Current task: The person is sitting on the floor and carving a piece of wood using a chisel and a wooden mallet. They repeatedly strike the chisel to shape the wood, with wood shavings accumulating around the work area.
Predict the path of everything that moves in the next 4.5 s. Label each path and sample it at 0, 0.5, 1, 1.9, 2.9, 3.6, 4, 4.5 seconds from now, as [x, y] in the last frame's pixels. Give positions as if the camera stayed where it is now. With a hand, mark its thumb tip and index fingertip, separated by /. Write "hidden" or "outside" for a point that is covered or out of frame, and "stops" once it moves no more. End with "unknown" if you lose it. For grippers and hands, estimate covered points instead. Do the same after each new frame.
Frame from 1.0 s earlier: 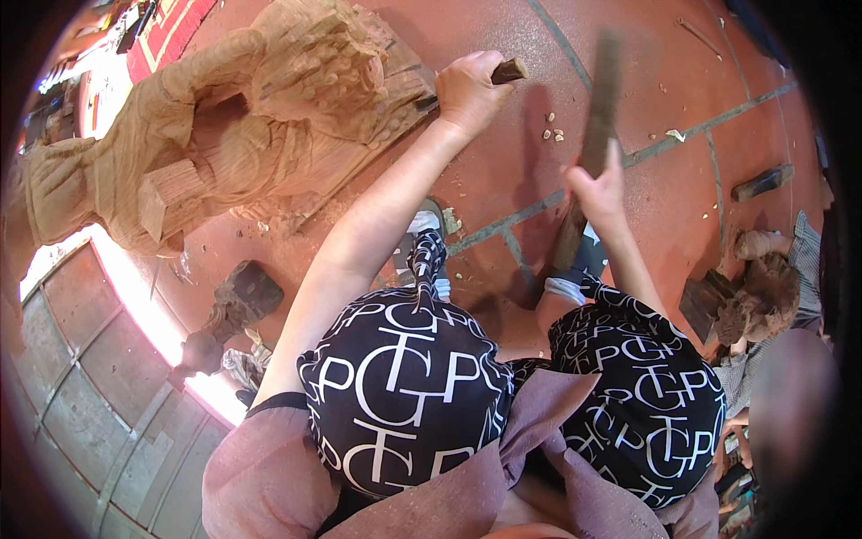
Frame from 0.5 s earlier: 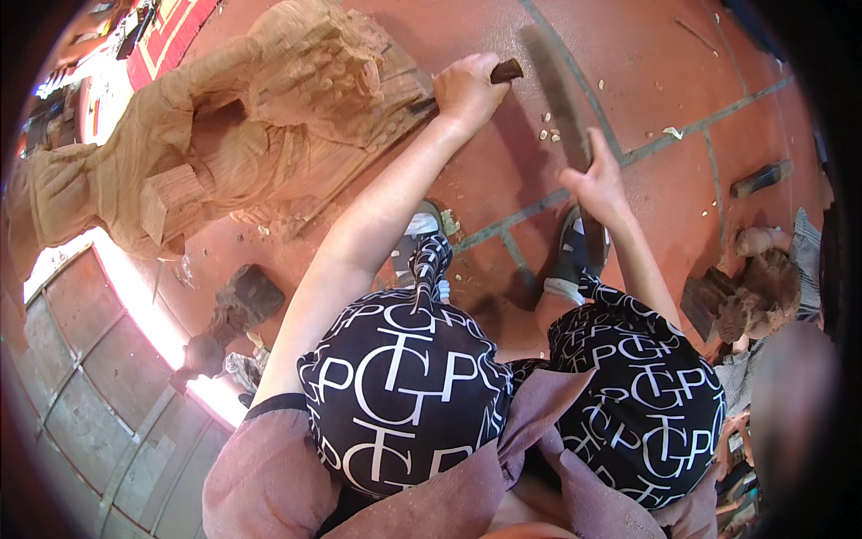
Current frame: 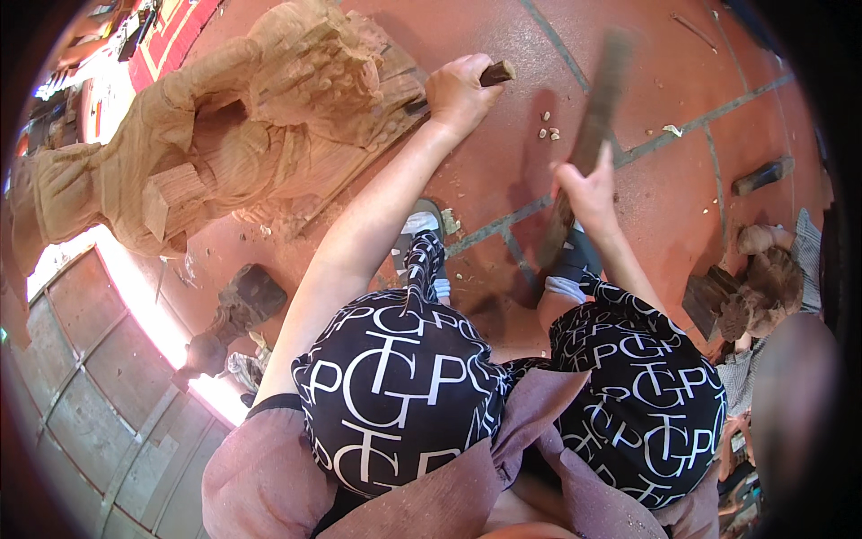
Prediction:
chisel with dark wooden handle: [461, 89] [471, 105] [459, 99] [463, 97] [461, 107] [465, 95] [455, 85] [453, 98]
long wooden bar mallet: [585, 155] [580, 161] [557, 157] [571, 156] [567, 166] [579, 174] [565, 158] [553, 165]
left hand: [496, 82]/[485, 75] [520, 108]/[502, 102] [503, 92]/[493, 84] [500, 96]/[491, 87] [496, 116]/[488, 106] [501, 96]/[492, 88] [490, 79]/[480, 75] [496, 99]/[487, 93]
right hand: [552, 171]/[567, 138] [556, 183]/[569, 156] [547, 179]/[564, 141] [540, 170]/[561, 135] [535, 176]/[550, 152] [558, 188]/[568, 167] [549, 161]/[565, 134] [541, 188]/[549, 155]

